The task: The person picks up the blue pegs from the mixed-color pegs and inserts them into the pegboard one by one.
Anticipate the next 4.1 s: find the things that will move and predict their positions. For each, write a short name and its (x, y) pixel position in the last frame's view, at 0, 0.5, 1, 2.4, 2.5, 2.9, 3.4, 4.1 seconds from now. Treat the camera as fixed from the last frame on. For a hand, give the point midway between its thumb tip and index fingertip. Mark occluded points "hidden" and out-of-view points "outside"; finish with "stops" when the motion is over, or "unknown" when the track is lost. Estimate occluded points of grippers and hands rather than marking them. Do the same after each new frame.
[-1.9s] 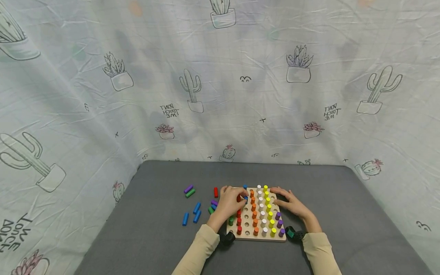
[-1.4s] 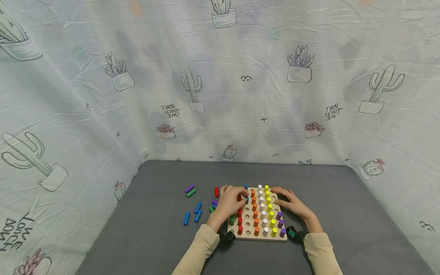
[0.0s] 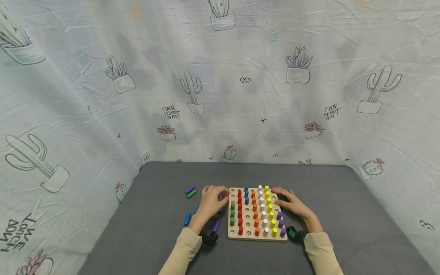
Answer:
blue peg: hidden hidden (216, 207) (217, 205) (218, 205) (220, 203) (222, 201) (226, 199)
left hand: (227, 197) (224, 203) (221, 207) (219, 208) (219, 207) (220, 205) (222, 204) (226, 199)

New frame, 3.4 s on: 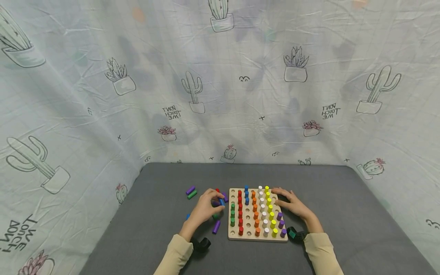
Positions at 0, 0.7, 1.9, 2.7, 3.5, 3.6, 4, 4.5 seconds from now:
blue peg: (222, 202) (226, 199) (236, 196) (245, 198) (246, 203) (246, 203) (247, 205) (246, 206)
left hand: (222, 204) (226, 199) (237, 196) (246, 200) (248, 205) stops

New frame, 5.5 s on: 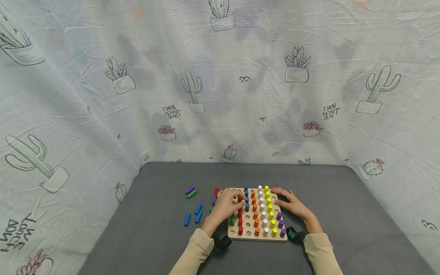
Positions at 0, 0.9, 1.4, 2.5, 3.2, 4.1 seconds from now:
left hand: (244, 204) (231, 202) (223, 201) (206, 200) (200, 204) (200, 207)

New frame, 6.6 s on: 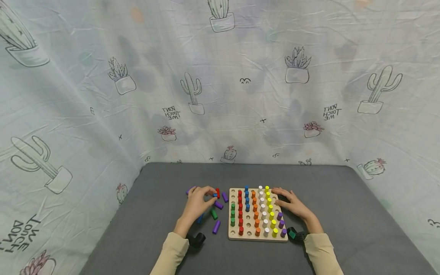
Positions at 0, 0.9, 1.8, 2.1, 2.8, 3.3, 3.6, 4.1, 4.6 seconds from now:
blue peg: (214, 196) (223, 196) (233, 196) (239, 199) (248, 209) (249, 212) stops
left hand: (214, 198) (223, 198) (233, 198) (239, 201) (248, 212) stops

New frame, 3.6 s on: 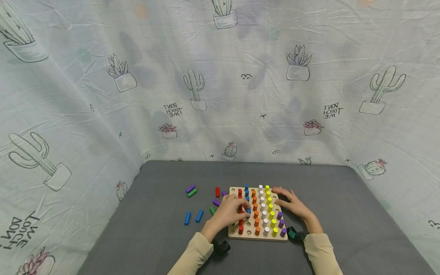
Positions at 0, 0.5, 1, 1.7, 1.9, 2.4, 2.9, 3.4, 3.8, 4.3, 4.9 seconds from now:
left hand: (248, 215) (248, 215) (247, 213) (237, 206) (233, 206) (226, 205) (218, 205) (210, 205) (205, 207) (200, 211) (201, 215)

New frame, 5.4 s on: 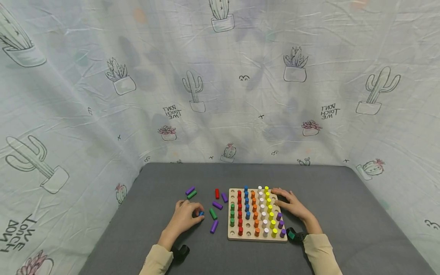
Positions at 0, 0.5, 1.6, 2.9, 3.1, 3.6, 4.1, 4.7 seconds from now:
blue peg: (201, 214) (206, 210) (219, 204) (231, 201) (233, 202) (237, 204) (243, 208) (248, 216)
left hand: (201, 218) (206, 212) (218, 207) (232, 204) (234, 205) (237, 208) (243, 213) (249, 220)

